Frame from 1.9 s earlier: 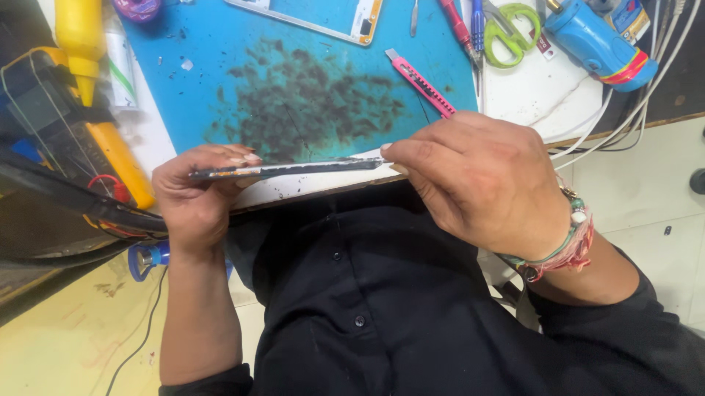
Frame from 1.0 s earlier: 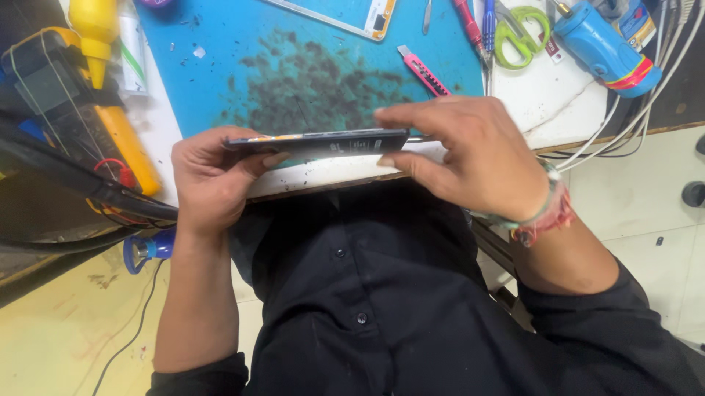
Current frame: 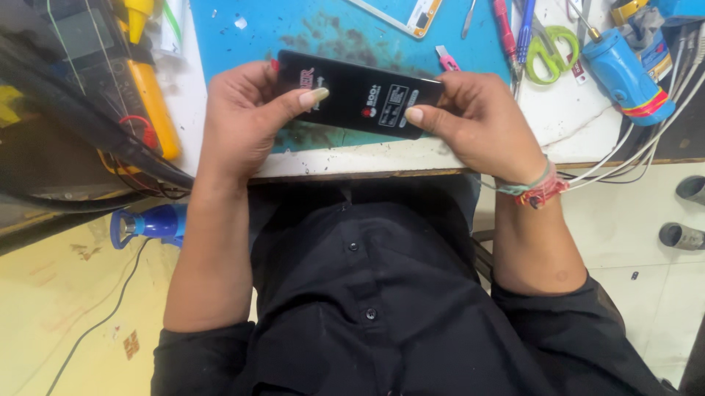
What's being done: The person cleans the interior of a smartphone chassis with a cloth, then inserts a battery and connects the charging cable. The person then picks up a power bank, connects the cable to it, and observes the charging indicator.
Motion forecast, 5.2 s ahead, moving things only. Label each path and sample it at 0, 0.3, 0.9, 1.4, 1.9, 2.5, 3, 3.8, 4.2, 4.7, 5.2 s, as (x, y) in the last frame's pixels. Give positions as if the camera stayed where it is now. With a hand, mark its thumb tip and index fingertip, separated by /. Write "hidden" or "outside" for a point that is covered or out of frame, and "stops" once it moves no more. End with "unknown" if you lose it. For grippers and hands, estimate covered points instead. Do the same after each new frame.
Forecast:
black smartphone with printed screen film: (361, 96) (369, 91) (356, 87) (353, 85) (353, 86) (354, 86) (361, 101) (374, 180) (374, 180) (365, 111) (356, 103)
white charging cable: (600, 167) (586, 157) (582, 168) (574, 168) (578, 163) (572, 165) (577, 159) (576, 155) (569, 160) stops
left hand: (313, 94)/(309, 81) (319, 99)/(316, 82) (312, 92)/(308, 83) (309, 89)/(304, 79) (308, 92)/(301, 83) (307, 92)/(300, 84) (308, 113)/(302, 99) (315, 182)/(317, 174) (305, 180)/(316, 165) (327, 109)/(314, 100) (313, 98)/(305, 90)
right hand: (411, 115)/(412, 108) (417, 107)/(425, 99) (409, 105)/(409, 98) (408, 102)/(413, 98) (408, 104)/(410, 98) (406, 104)/(407, 96) (413, 112)/(417, 100) (428, 172)/(439, 151) (428, 183)/(436, 158) (405, 149)/(411, 140) (399, 146)/(405, 128)

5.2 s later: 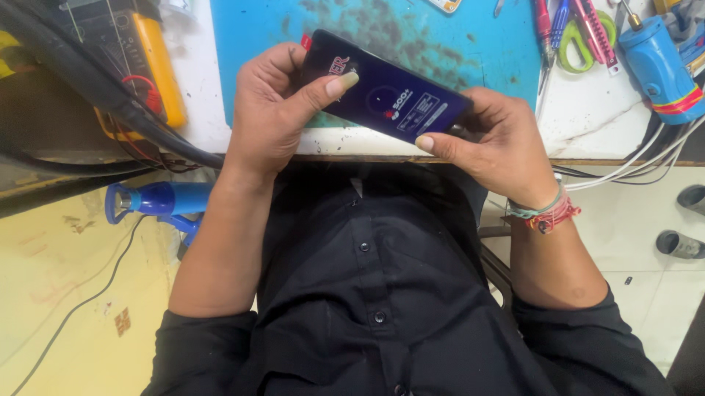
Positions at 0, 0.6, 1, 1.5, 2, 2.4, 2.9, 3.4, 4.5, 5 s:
black smartphone with printed screen film: (386, 92) (385, 87) (387, 103) (386, 96) (383, 79) (373, 85) (367, 94) stops
white phone housing frame: (445, 4) (445, 4) (445, 4) (445, 4) (445, 4) (445, 4) (458, 8) (470, 12) (376, 82) (469, 29)
white charging cable: (611, 173) (609, 174) (609, 174) (607, 172) (601, 175) (469, 103) stops
left hand: (343, 83)/(336, 74) (341, 77)/(332, 71) (351, 93)/(342, 82) (347, 84)/(337, 78) (319, 91)/(326, 67) (349, 137)/(325, 78) (353, 134)/(315, 60) (355, 139)/(320, 51) (338, 124)/(293, 31) (343, 126)/(280, 31)
right hand: (425, 141)/(432, 122) (442, 116)/(451, 114) (419, 125)/(420, 109) (429, 125)/(428, 101) (443, 102)/(436, 76) (438, 79)/(457, 42) unknown

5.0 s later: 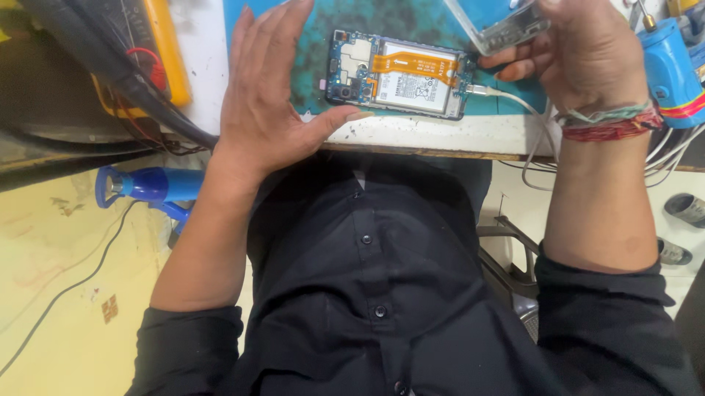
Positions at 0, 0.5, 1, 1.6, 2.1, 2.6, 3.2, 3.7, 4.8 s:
black smartphone with printed screen film: (399, 75) (399, 75) (399, 75) (399, 75) (399, 75) (418, 93) (415, 97) (458, 82) (447, 81)
white phone housing frame: (496, 20) (412, 63) (402, 72) (385, 79) (387, 86) (410, 85) (414, 90) (435, 81) (422, 83)
white charging cable: (512, 98) (512, 98) (512, 98) (512, 98) (512, 98) (512, 98) (490, 107) (550, 107) (520, 97)
left hand: (357, 115)/(301, 8) (357, 118)/(297, 10) (350, 106)/(342, 28) (359, 116)/(354, 44) (360, 125)/(359, 51) (364, 118)/(356, 43) (387, 124)/(378, 41) (408, 115)/(414, 33) (359, 119)/(374, 25)
right hand: (548, 5)/outside (471, 110)/(519, 65) (453, 118)/(480, 44) (393, 119)/(399, 52) (389, 126)/(399, 53) (445, 129)/(465, 56) (492, 117)/(496, 93) (549, 112)/(553, 104) (468, 129)/(494, 64)

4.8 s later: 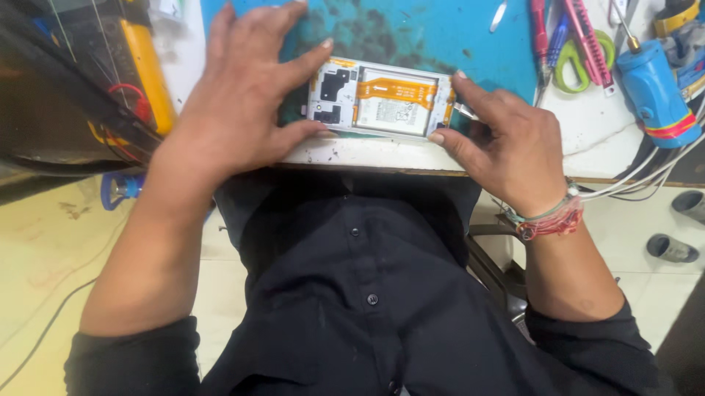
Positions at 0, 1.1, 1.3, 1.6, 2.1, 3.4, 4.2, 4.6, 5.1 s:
black smartphone with printed screen film: (386, 101) (360, 131) (355, 140) (350, 176) (338, 169) (351, 158) (360, 105) (370, 78) (372, 73)
white phone housing frame: (380, 98) (373, 116) (372, 122) (365, 154) (387, 134) (400, 119) hidden hidden hidden
white charging cable: (468, 112) (495, 206) (498, 220) (397, 215) (407, 224) (426, 174) (440, 140) (447, 111) (452, 106)
left hand: (327, 132)/(334, 42) (345, 163)/(326, 105) (348, 169)/(332, 120) (353, 168)/(345, 153) (369, 142)/(371, 124) (328, 110)/(360, 88) (392, 82)/(399, 74) (400, 70)/(407, 60) (402, 74)/(409, 64)
right hand: (434, 140)/(457, 76) (391, 150)/(389, 122) (411, 141)/(390, 116) (418, 168)/(402, 143) (392, 170)/(410, 146) (416, 143)/(423, 142) (422, 106)/(430, 106) (425, 96)/(434, 93) (427, 102)/(437, 95)

